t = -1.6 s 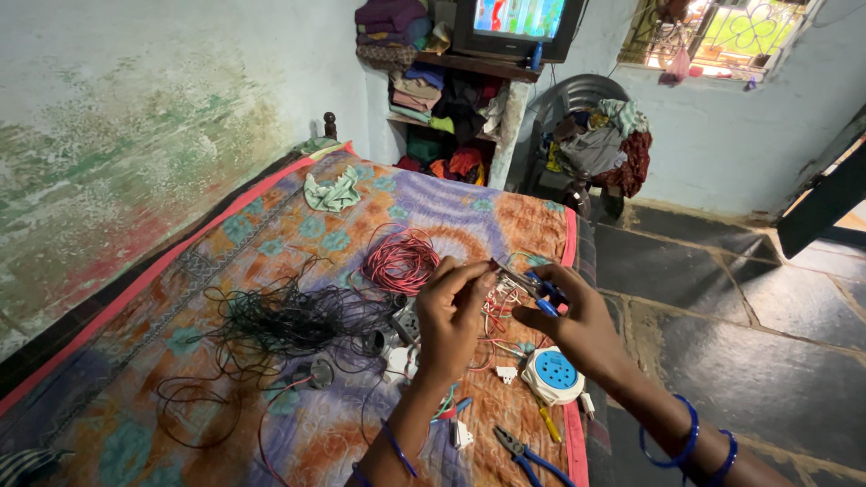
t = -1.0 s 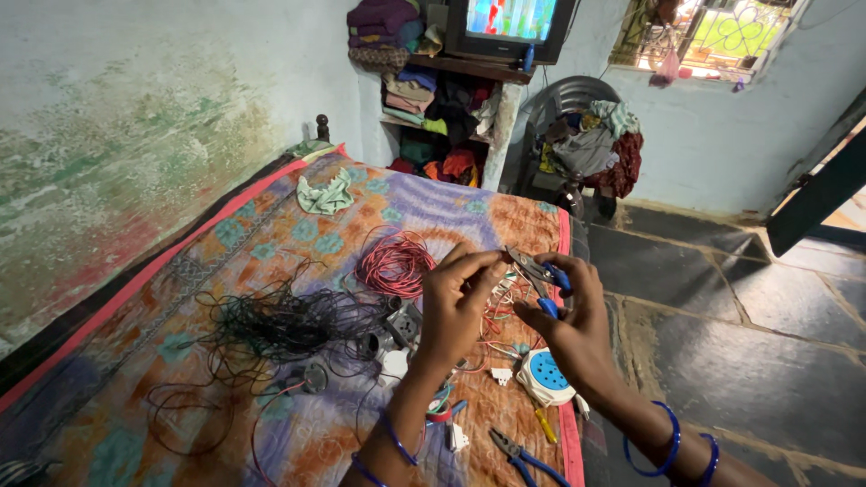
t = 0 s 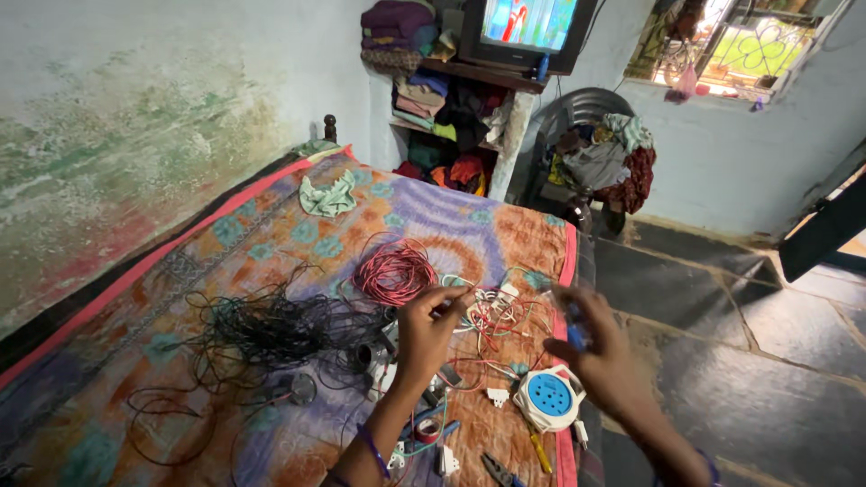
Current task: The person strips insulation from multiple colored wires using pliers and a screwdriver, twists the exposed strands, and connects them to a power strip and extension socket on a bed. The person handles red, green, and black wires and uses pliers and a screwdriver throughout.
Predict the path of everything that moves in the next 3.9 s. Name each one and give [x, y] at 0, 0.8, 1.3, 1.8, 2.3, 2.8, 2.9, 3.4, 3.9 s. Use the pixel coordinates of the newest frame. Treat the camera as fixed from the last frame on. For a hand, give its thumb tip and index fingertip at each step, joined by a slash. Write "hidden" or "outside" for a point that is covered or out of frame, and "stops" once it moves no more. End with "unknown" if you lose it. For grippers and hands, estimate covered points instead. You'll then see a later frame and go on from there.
blue-handled cutting pliers: [570, 319] [526, 315] [529, 319] [532, 319] [534, 320] [533, 321] [533, 322] [534, 324] [505, 294]
red and green wires: [470, 291] [489, 292] [493, 295] [495, 296] [497, 296] [496, 296] [495, 297] [497, 299] [470, 277]
left hand: [470, 299]/[469, 291] [488, 301]/[486, 292] [494, 304]/[492, 298] [499, 306]/[497, 300] [502, 308]/[501, 301] [503, 307]/[503, 302] [503, 308]/[503, 303] [503, 309]/[504, 310] [471, 281]/[467, 284]
right hand: [551, 343]/[558, 290] [532, 340]/[524, 294] [538, 342]/[533, 299] [545, 343]/[540, 304] [547, 343]/[540, 305] [543, 348]/[540, 302] [541, 348]/[537, 300] [547, 352]/[544, 314] [511, 315]/[507, 281]

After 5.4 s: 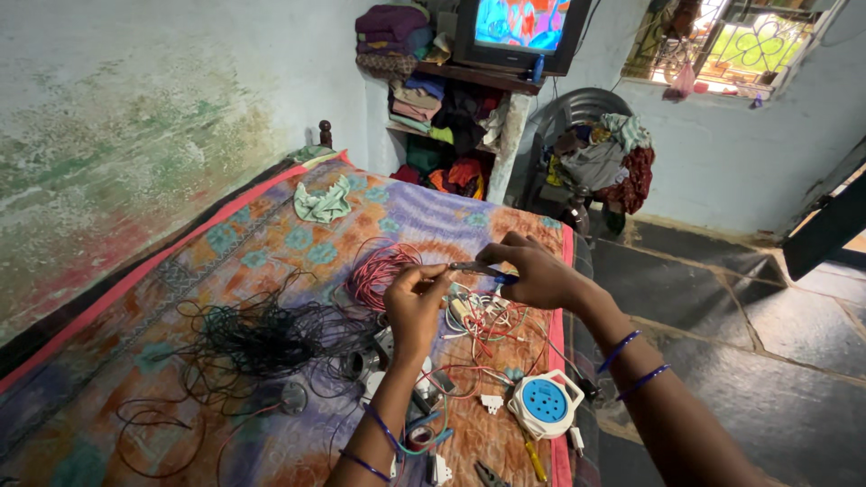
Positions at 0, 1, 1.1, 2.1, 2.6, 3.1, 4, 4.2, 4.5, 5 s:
blue-handled cutting pliers: [490, 272] [487, 260] [489, 254] [489, 244] [486, 251] [482, 252] [481, 251] [483, 252] [478, 250] [480, 240]
red and green wires: [449, 269] [448, 262] [446, 263] [447, 244] [429, 243] [439, 244] [440, 239] [440, 239] [441, 238] [442, 226]
left hand: [449, 276]/[446, 268] [451, 271]/[447, 263] [448, 271]/[445, 262] [447, 245]/[448, 249] [432, 250]/[411, 243] [440, 250]/[412, 243] [442, 248]/[414, 235] [441, 248]/[416, 232] [444, 247]/[415, 227] [443, 234]/[445, 233]
right hand: [504, 291]/[481, 262] [505, 273]/[482, 250] [508, 265]/[485, 243] [507, 256]/[483, 222] [501, 268]/[481, 232] [489, 277]/[472, 235] [491, 270]/[483, 241] [494, 268]/[484, 240] [486, 269]/[481, 238] [485, 261]/[481, 229]

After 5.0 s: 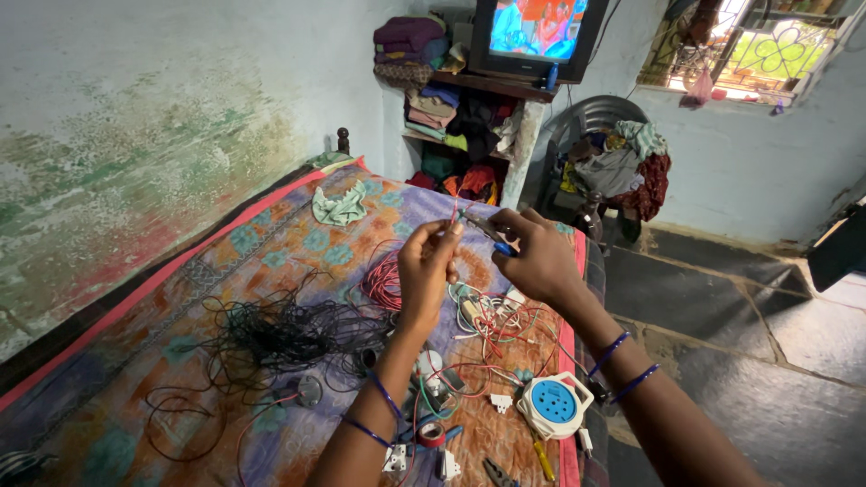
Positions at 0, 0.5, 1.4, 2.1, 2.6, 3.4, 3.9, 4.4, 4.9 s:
red and green wires: [455, 221] [449, 220] [459, 238] [448, 218] [451, 216] [454, 217] [462, 216] [463, 224] [453, 238]
left hand: [456, 228]/[458, 228] [449, 224]/[453, 223] [453, 226]/[467, 246] [452, 223]/[459, 230] [453, 223]/[453, 231] [457, 222]/[456, 237] [467, 220]/[466, 233] [464, 226]/[472, 241] [450, 237]/[462, 245]

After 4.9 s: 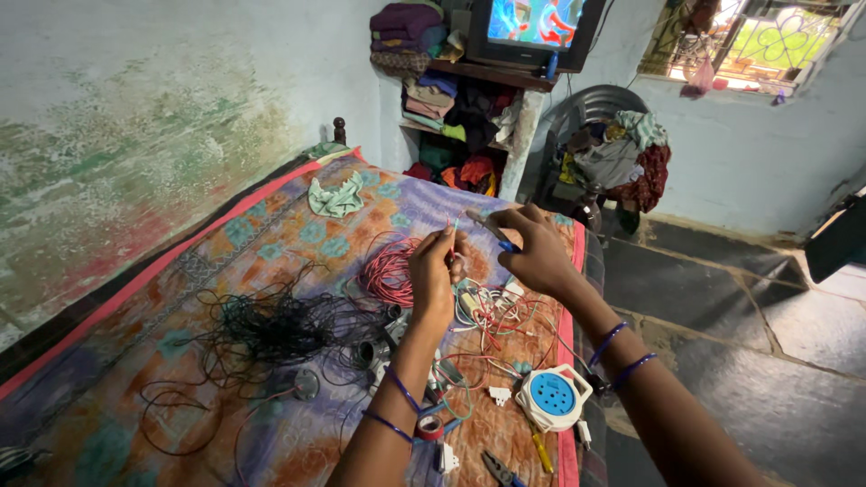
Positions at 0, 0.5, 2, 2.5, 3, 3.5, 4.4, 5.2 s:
blue-handled cutting pliers: [495, 234] [492, 238] [491, 225] [481, 233] [477, 237] [483, 238] [578, 204] [503, 239]
red and green wires: [452, 231] [448, 228] [472, 216] [464, 225] [459, 230] [454, 234] [461, 233] [465, 220]
left hand: [449, 230]/[461, 239] [454, 232]/[456, 239] [471, 216]/[480, 225] [463, 225]/[472, 235] [459, 232]/[469, 243] [452, 237]/[458, 240] [462, 234]/[466, 240] [466, 227]/[470, 223]
right hand: [508, 255]/[495, 220] [505, 263]/[488, 224] [499, 250]/[490, 231] [489, 254]/[485, 233] [490, 256]/[480, 238] [491, 262]/[485, 230] [565, 220]/[562, 198] [514, 265]/[500, 229]

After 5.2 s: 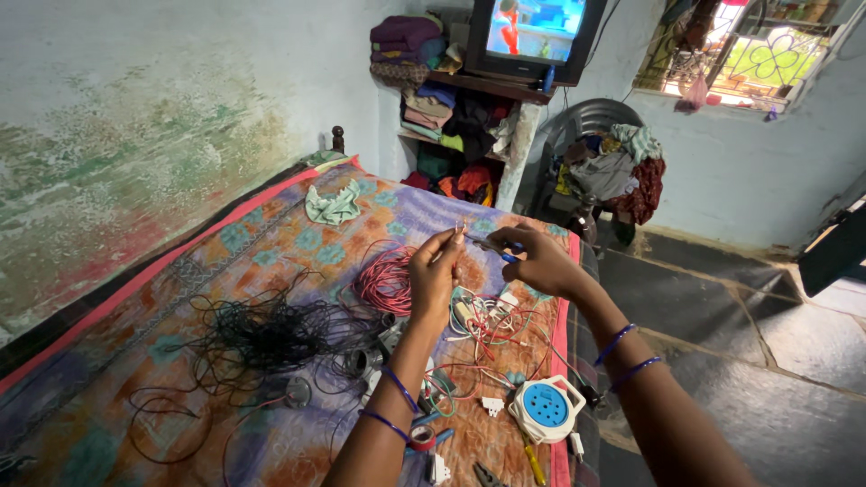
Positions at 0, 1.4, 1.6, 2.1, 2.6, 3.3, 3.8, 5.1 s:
red and green wires: [459, 231] [469, 224] [470, 225] [467, 226] [464, 230] [467, 233] [483, 239] [447, 219]
left hand: [460, 238]/[464, 234] [473, 224]/[472, 231] [474, 225]/[473, 232] [470, 226]/[469, 234] [466, 230]/[465, 238] [468, 235]/[469, 243] [487, 241]/[481, 250] [443, 226]/[445, 227]
right hand: [507, 277]/[494, 240] [499, 261]/[493, 240] [495, 263]/[488, 245] [495, 265]/[487, 245] [494, 256]/[493, 234] [489, 265]/[480, 252] [514, 263]/[502, 239] [499, 258]/[487, 224]

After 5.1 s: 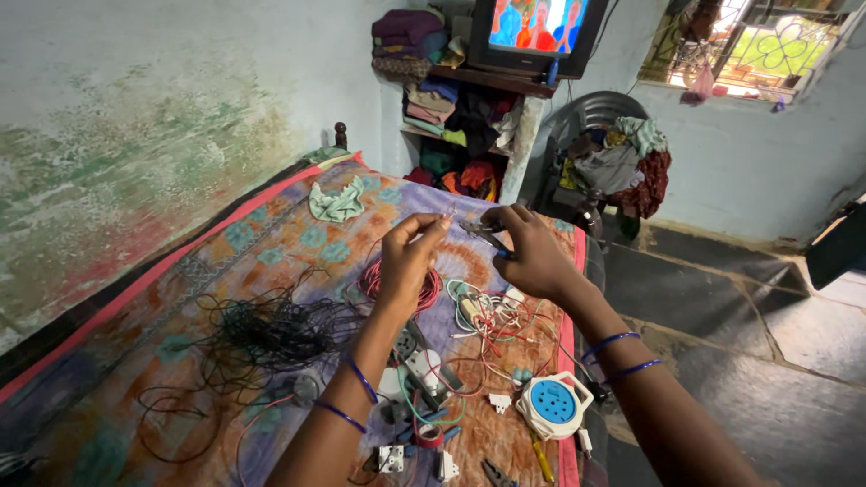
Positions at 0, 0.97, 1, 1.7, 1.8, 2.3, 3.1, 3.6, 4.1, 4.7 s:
blue-handled cutting pliers: [491, 239] [493, 237] [494, 237] [531, 223] [544, 211] [492, 242] [495, 238] stops
red and green wires: [448, 218] [461, 223] [461, 223] [449, 224] [428, 225] [452, 229] [461, 226] stops
left hand: [444, 224]/[446, 225] [462, 229]/[461, 223] [463, 229]/[462, 223] [449, 217]/[452, 222] [426, 225]/[430, 228] [451, 231]/[451, 232] [459, 230]/[462, 230] stops
right hand: [501, 256]/[488, 222] [500, 257]/[490, 220] [500, 257]/[491, 219] [523, 236]/[527, 205] [541, 229]/[549, 197] [501, 263]/[491, 230] [502, 258]/[493, 223] [502, 250]/[499, 225] [505, 244]/[506, 223] [493, 248]/[494, 222]

